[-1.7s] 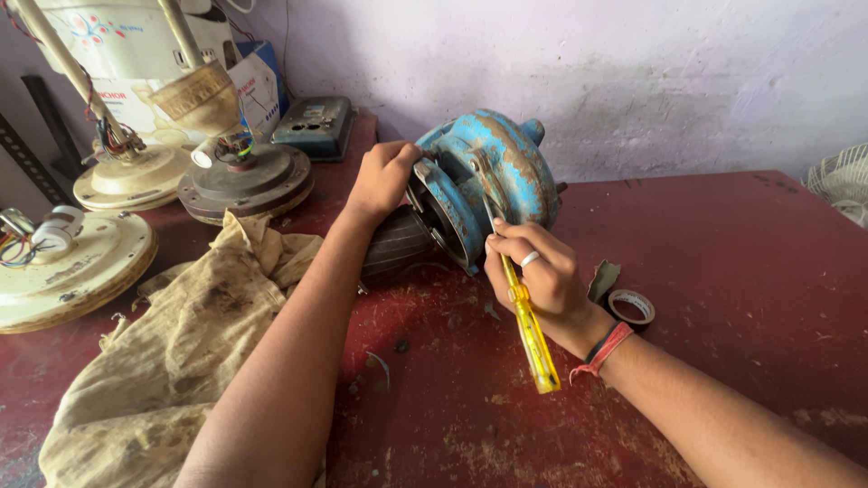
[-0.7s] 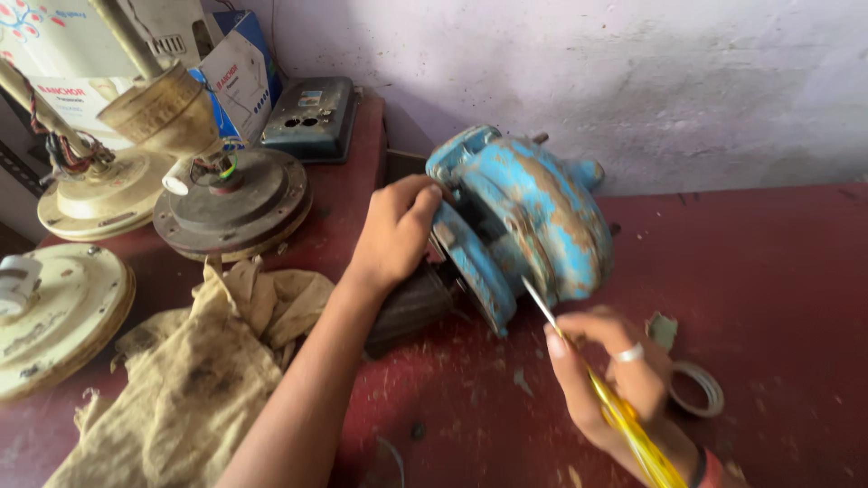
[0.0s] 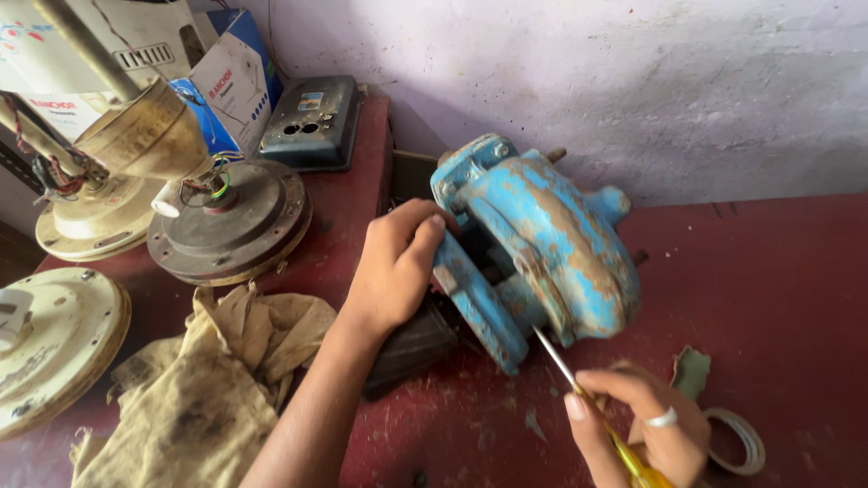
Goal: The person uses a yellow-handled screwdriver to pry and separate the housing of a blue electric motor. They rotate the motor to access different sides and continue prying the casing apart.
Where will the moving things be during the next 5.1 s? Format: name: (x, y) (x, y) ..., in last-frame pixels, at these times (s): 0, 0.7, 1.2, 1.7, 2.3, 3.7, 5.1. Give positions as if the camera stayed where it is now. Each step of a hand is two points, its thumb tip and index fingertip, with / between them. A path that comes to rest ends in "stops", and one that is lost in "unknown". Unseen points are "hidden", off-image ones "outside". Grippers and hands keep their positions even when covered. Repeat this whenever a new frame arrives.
yellow-handled screwdriver: (635, 465) (528, 318) (529, 304) (517, 320) (507, 320) (511, 335) (526, 317)
blue pump motor with rotor: (522, 260) (466, 201) (475, 208) (474, 220) stops
left hand: (435, 222)/(449, 231) (405, 161)/(417, 174) (415, 169)/(426, 182) (415, 177)/(426, 186) stops
right hand: (571, 394)/(582, 376) (485, 260)/(496, 258) (488, 251)/(494, 250) (482, 257)/(490, 260) (479, 255)/(489, 261) (481, 260)/(493, 272) (488, 259)/(498, 272)

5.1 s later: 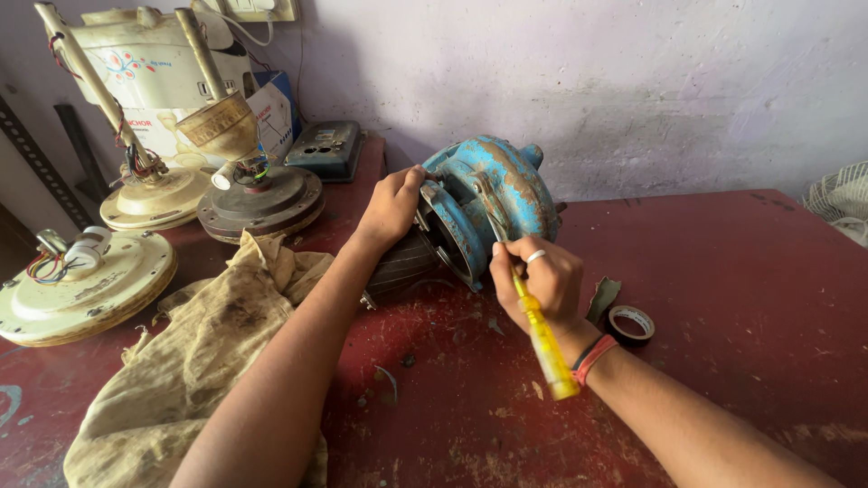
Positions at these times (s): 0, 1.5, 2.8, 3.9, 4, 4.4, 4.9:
yellow-handled screwdriver: (530, 308) (524, 323) (515, 281) (509, 286) (507, 285) (517, 289) (535, 311)
blue pump motor with rotor: (475, 210) (477, 212) (471, 181) (468, 192) (468, 191) (470, 199) (473, 207)
left hand: (417, 168)/(429, 183) (419, 169)/(431, 185) (404, 145)/(407, 166) (412, 156)/(421, 172) (411, 156)/(420, 172) (408, 167)/(425, 176) (412, 169)/(429, 181)
right hand: (491, 250)/(502, 263) (490, 252)/(501, 264) (486, 224)/(497, 226) (486, 230)/(493, 230) (484, 230)/(493, 229) (488, 233)/(498, 234) (493, 245)/(506, 252)

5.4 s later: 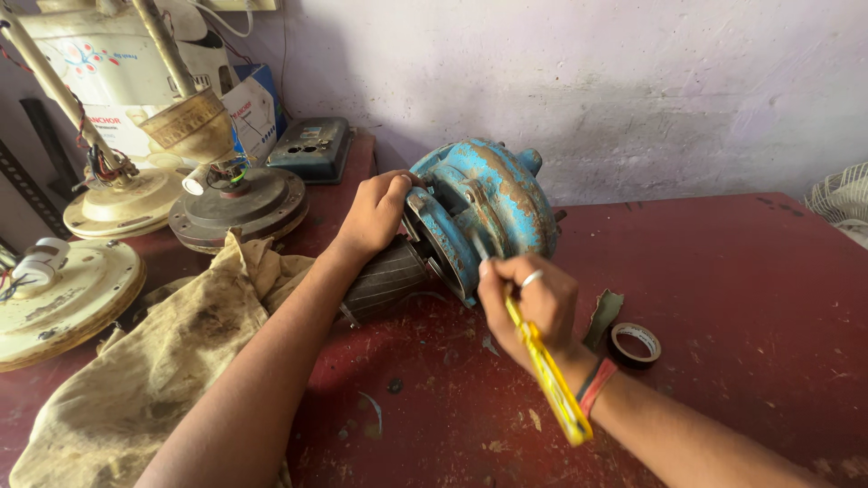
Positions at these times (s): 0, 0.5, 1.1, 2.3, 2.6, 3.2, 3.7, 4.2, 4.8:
yellow-handled screwdriver: (529, 335) (518, 337) (511, 349) (515, 347) (514, 345) (545, 318) (543, 325) (537, 323) (554, 324)

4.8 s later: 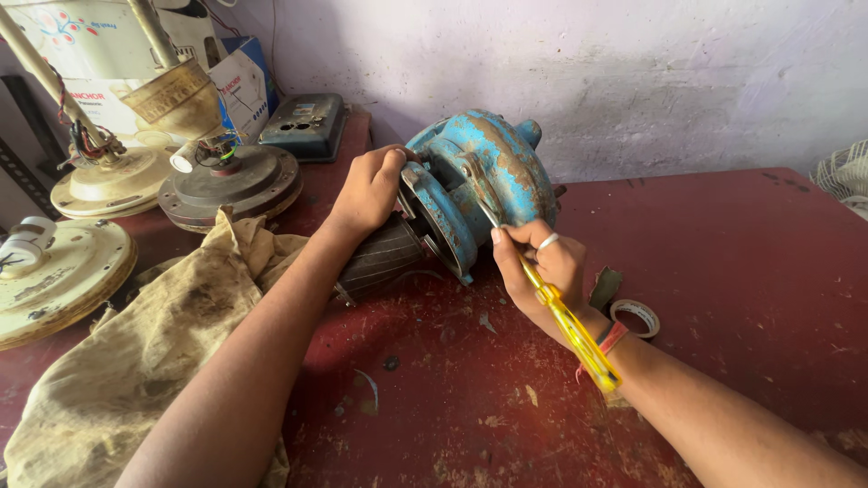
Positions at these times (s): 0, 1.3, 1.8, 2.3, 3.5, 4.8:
yellow-handled screwdriver: (551, 297) (547, 301) (539, 295) (538, 305) (519, 297) (615, 330)
right hand: (493, 229)/(500, 238) (489, 230)/(496, 238) (491, 232)/(498, 239) (487, 231)/(496, 238) (474, 232)/(486, 244) (593, 236)/(587, 245)

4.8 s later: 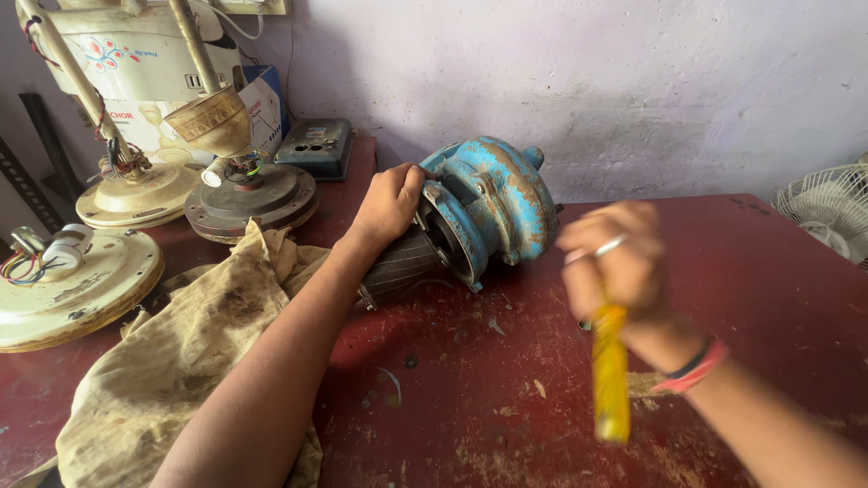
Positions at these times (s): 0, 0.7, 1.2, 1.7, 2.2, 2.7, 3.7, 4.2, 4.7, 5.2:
yellow-handled screwdriver: (609, 325) (619, 249) (598, 267) (577, 267) (591, 271) stops
blue pump motor with rotor: (473, 211) (496, 208) (496, 208) (496, 208) (496, 208) (496, 208) (496, 208) (496, 208) (496, 208) (478, 203)
dark green sandpaper strip: (596, 298) (596, 298) (606, 297) (587, 284) (485, 219) (478, 210) (463, 188) (474, 206) stops
left hand: (417, 167)/(427, 177) (544, 303)/(552, 274) (601, 368)/(609, 336) (558, 308)/(580, 276) (461, 200)/(471, 203) (480, 215)/(460, 198) (477, 201)/(457, 185) (468, 206)/(457, 197) (441, 165)/(440, 167) (438, 162)/(435, 182)
right hand: (589, 247)/(584, 254) (638, 274)/(638, 262) (625, 281)/(626, 271) (585, 300)/(576, 281) (511, 266)/(493, 226) (502, 282)/(491, 208) (501, 283)/(495, 207) (500, 287)/(494, 210) (503, 297)/(496, 214) (502, 282)/(491, 202)

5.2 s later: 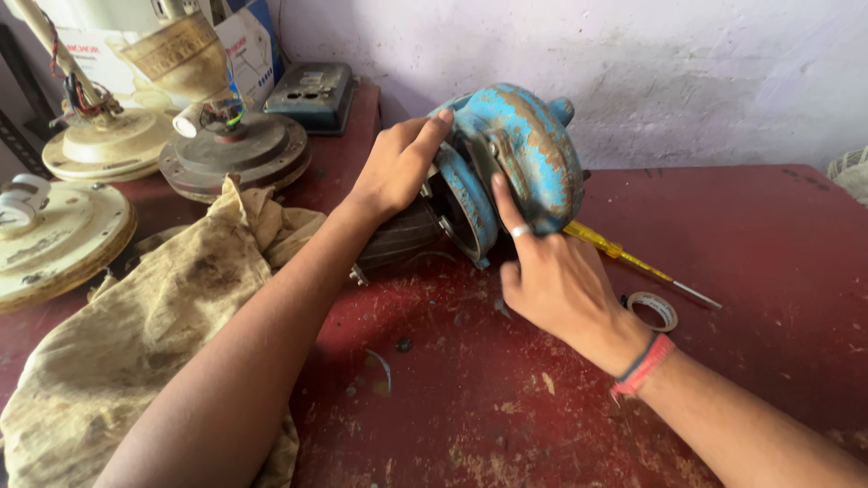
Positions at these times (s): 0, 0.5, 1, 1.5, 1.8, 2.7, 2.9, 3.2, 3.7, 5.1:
dark green sandpaper strip: (486, 165) (478, 152) (490, 182) (472, 154) (492, 180) (490, 179) (477, 155) (475, 160) (482, 164) (484, 177)
left hand: (441, 111)/(439, 138) (433, 110)/(440, 136) (431, 120)/(439, 139) stops
right hand: (515, 262)/(506, 165) (514, 264)/(506, 165) (514, 274)/(505, 169) (511, 264)/(509, 164) (507, 286)/(513, 192) (506, 273)/(506, 164) (507, 269)/(504, 162) (502, 271)/(502, 164) (507, 275)/(502, 171) (510, 266)/(502, 168)

